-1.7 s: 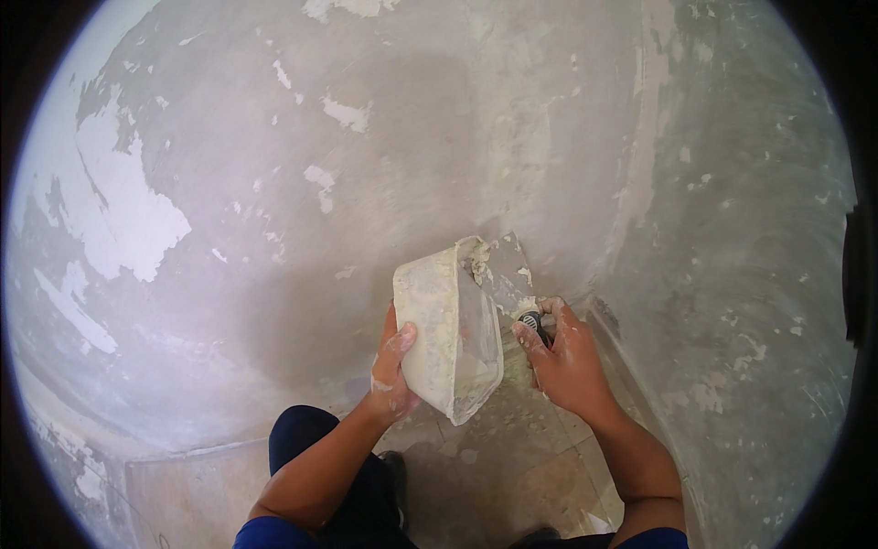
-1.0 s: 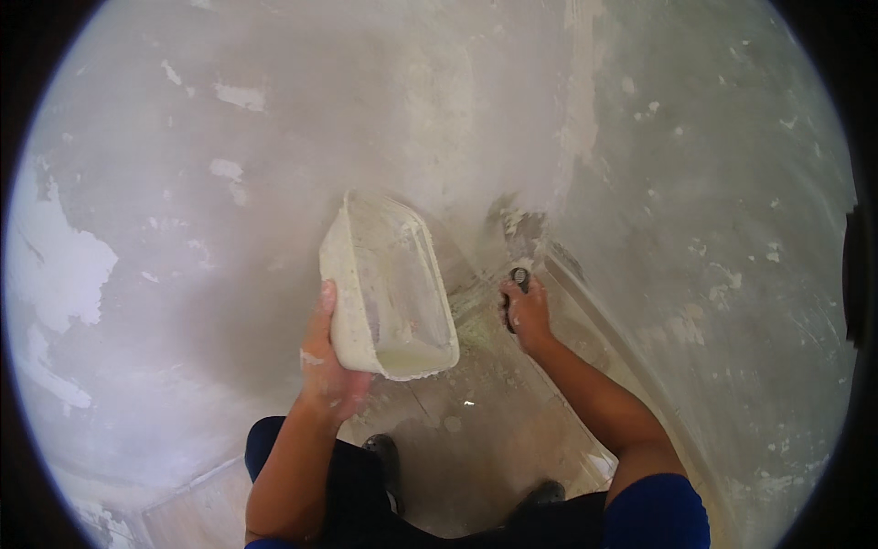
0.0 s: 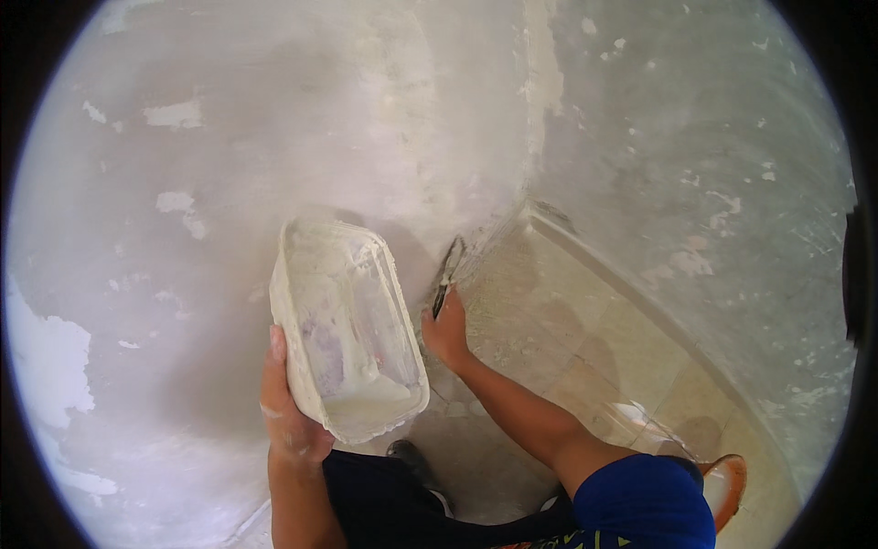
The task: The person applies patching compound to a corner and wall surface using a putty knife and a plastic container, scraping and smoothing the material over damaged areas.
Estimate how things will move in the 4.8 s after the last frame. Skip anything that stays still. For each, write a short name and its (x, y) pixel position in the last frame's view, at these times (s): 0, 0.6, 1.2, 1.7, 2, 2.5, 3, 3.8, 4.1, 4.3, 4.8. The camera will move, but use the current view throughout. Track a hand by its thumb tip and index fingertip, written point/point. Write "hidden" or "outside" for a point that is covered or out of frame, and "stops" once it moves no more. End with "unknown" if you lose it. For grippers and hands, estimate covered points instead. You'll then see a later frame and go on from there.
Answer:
plaster-coated plastic container: (348, 329) (349, 329) (335, 328) (353, 299) (344, 308) (341, 299) (290, 312) (355, 301) (375, 294) (401, 300) (399, 300)
putty knife with black and red handle: (446, 279) (479, 253) (486, 255) (436, 309) (494, 255) (479, 278) (408, 312) (453, 303) (519, 234) (515, 242) (500, 260)
left hand: (274, 329)/(316, 301) (274, 327)/(318, 301) (253, 333)/(301, 303) (275, 306)/(320, 276) (276, 303)/(322, 277) (263, 309)/(305, 277) (218, 330)/(251, 292) (271, 310)/(314, 279) (307, 295)/(357, 272) (336, 298)/(379, 277) (333, 296)/(382, 278)
right hand: (431, 310)/(452, 283) (469, 275)/(471, 284) (464, 278)/(470, 277) (437, 342)/(446, 307) (490, 275)/(494, 280) (490, 304)/(489, 296) (408, 346)/(413, 311) (471, 327)/(459, 302) (538, 285)/(517, 263) (534, 291)/(515, 271) (522, 302)/(507, 281)

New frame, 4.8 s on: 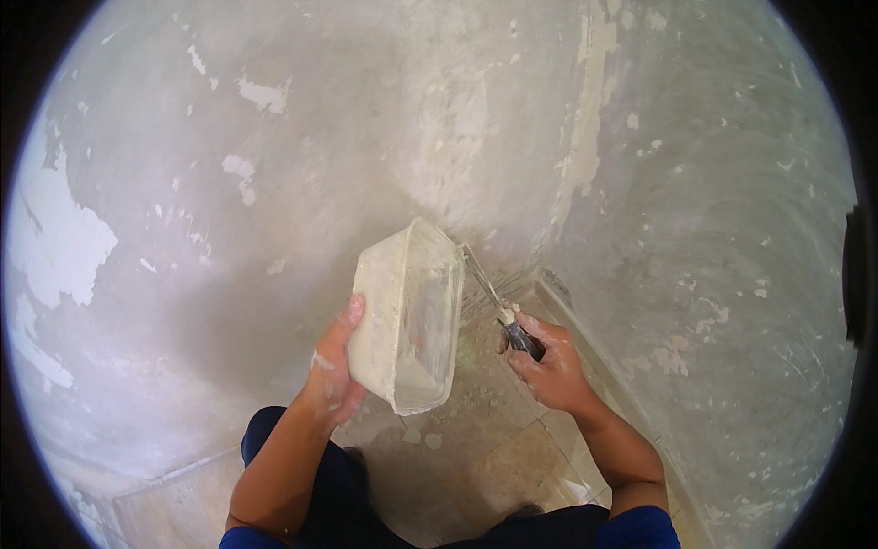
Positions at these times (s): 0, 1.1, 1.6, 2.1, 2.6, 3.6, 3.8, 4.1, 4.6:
plaster-coated plastic container: (407, 317) (397, 326) (421, 322) (431, 296) (406, 311) (419, 306) (408, 298) (409, 297) (417, 301)
putty knife with black and red handle: (502, 310) (465, 334) (450, 342) (446, 350) (460, 353) (437, 346) (427, 363) (433, 369) (445, 366)
left hand: (355, 294)/(397, 294) (344, 295)/(384, 296) (380, 286)/(419, 295) (372, 261)/(430, 272) (373, 283)/(417, 285) (383, 283)/(430, 288) (377, 278)/(421, 280) (373, 275)/(417, 275) (377, 276)/(425, 276)
right hand: (510, 351)/(503, 330) (491, 360)/(494, 332) (480, 377)/(473, 347) (478, 391)/(471, 363) (499, 378)/(506, 351) (458, 384)/(460, 363) (449, 395)/(450, 375) (460, 399)/(459, 376) (473, 392)/(466, 369)

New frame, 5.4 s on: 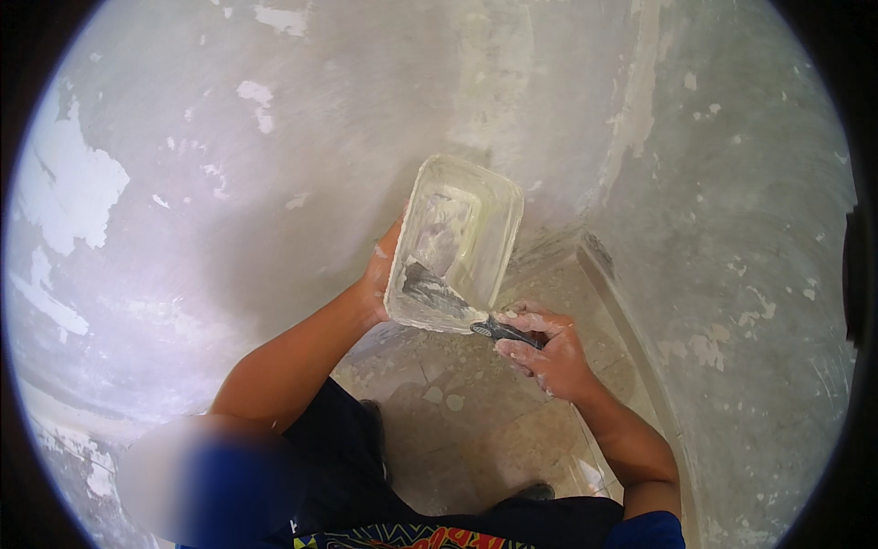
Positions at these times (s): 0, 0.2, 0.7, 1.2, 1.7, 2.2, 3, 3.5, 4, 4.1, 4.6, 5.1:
plaster-coated plastic container: (454, 243) (454, 248) (464, 260) (440, 239) (453, 230) (401, 217) (349, 231) (390, 237) (366, 229) (367, 222) (353, 234) (338, 233)
putty knife with black and red handle: (473, 318) (483, 318) (488, 295) (455, 314) (472, 337) (538, 304) (511, 265) (481, 271) (469, 252) (472, 258) (482, 259) (471, 239)
left hand: (412, 204)/(465, 216) (413, 204)/(468, 221) (405, 203)/(463, 225) (375, 192)/(436, 200) (402, 199)/(442, 199) (334, 192)/(394, 184) (301, 214)/(357, 206) (336, 214)/(384, 210) (313, 210)/(358, 198) (316, 210)/(362, 198) (304, 217)/(347, 203) (291, 215)/(339, 196)
right hand: (500, 348)/(494, 324) (515, 341)/(506, 317) (511, 328)/(514, 310) (468, 356)/(470, 347) (495, 363)/(476, 353) (549, 328)/(531, 319) (487, 270)/(504, 271) (465, 284)/(475, 278) (442, 272)/(458, 266) (450, 281)/(467, 273) (458, 280)/(469, 274) (435, 259)/(463, 242)

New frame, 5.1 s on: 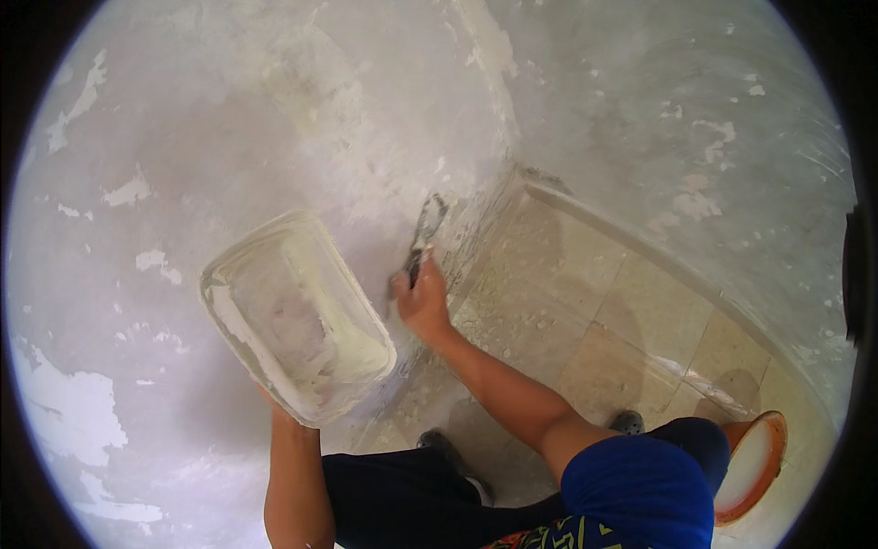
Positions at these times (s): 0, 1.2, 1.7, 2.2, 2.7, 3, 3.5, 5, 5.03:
plaster-coated plastic container: (296, 317) (313, 303) (299, 314) (300, 324) (307, 322) (312, 320) (318, 318) (385, 299) (380, 301)
putty knife with black and red handle: (421, 243) (422, 273) (407, 315) (468, 228) (431, 260) (414, 316) (448, 229) (496, 238) (502, 226)
right hand: (402, 280)/(417, 250) (408, 309)/(422, 280) (404, 349)/(414, 315) (457, 237)/(459, 246) (418, 301)/(426, 274) (413, 348)/(416, 305) (446, 268)/(453, 234) (487, 262)/(499, 255) (494, 248)/(506, 243)

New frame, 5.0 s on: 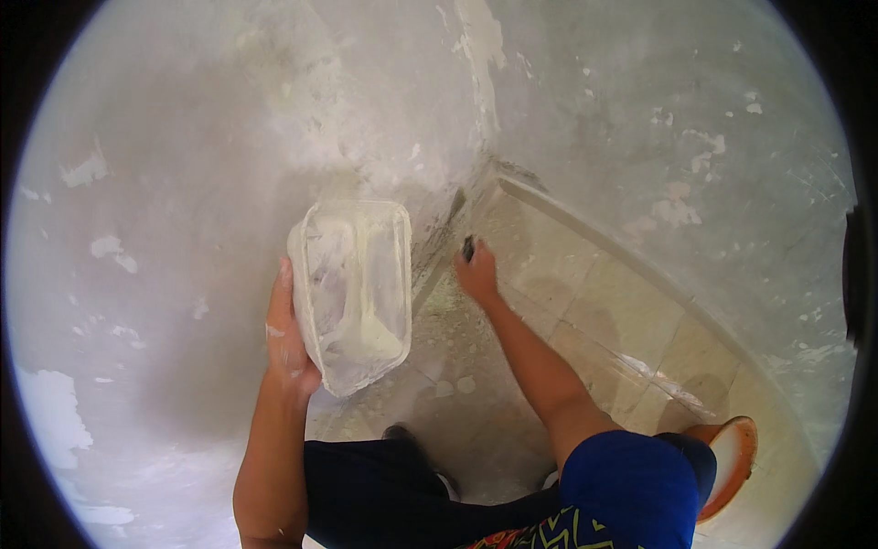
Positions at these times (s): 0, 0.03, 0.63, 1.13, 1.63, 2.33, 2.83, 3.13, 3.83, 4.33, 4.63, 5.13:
plaster-coated plastic container: (351, 292) (346, 294) (358, 300) (354, 317) (372, 295) (452, 285) (456, 192) (471, 175) (489, 248) (514, 247) (507, 241) (489, 269)
putty knife with black and red handle: (465, 231) (472, 219) (450, 283) (485, 216) (460, 276) (573, 211) (539, 217) (533, 231) (553, 250) (546, 217) (546, 209) (536, 180)
left hand: (279, 261)/(327, 247) (279, 261)/(326, 249) (291, 264)/(341, 259) (286, 276)/(332, 269) (302, 255)/(354, 253) (388, 244)/(435, 252) (401, 133)/(434, 153) (422, 128)/(453, 148) (466, 210)/(486, 230) (485, 222)/(513, 231) (477, 220)/(505, 230) (461, 241)/(480, 256)
right hand: (455, 255)/(467, 248) (463, 241)/(475, 236) (459, 309)/(459, 288) (488, 234)/(495, 217) (472, 293)/(467, 278) (592, 248)/(584, 244) (568, 244)/(557, 219) (558, 255)/(547, 240) (570, 283)/(560, 276) (558, 246)/(562, 230) (566, 235)/(564, 224) (551, 178)/(557, 171)

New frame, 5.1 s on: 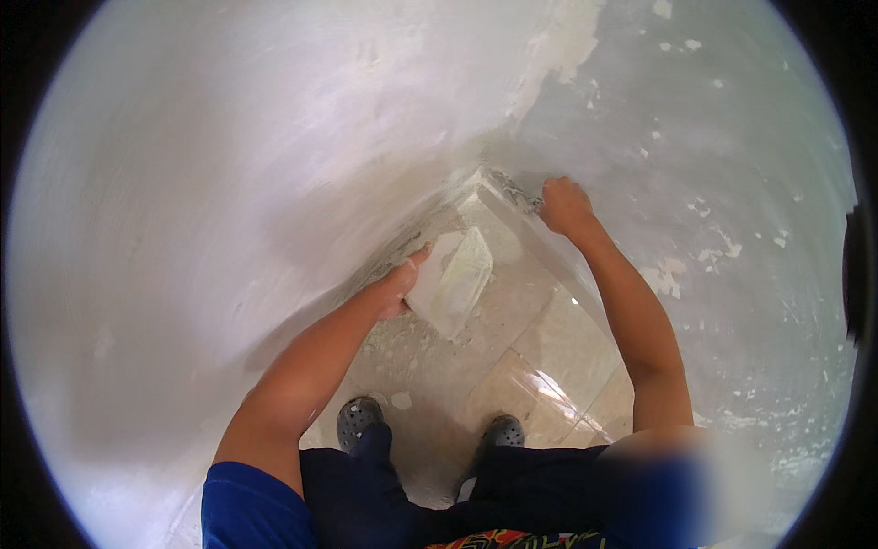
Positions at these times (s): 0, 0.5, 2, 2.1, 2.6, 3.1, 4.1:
plaster-coated plastic container: (450, 281) (437, 294) (423, 296) (424, 294) (421, 299) (420, 301) (413, 303)
putty knife with black and red handle: (527, 202) (545, 198) (497, 217) (497, 216) (491, 215) (512, 217) (498, 218)
left hand: (429, 245)/(441, 264) (416, 257)/(435, 274) (403, 259)/(427, 279) (405, 260)/(428, 280) (399, 263)/(424, 283) (396, 265)/(425, 285) (387, 266)/(414, 286)
right hand: (544, 205)/(551, 200) (575, 199)/(579, 196) (508, 222)/(511, 240) (509, 220)/(511, 237) (504, 219)/(506, 232) (510, 228)/(518, 225) (501, 235)/(505, 218)

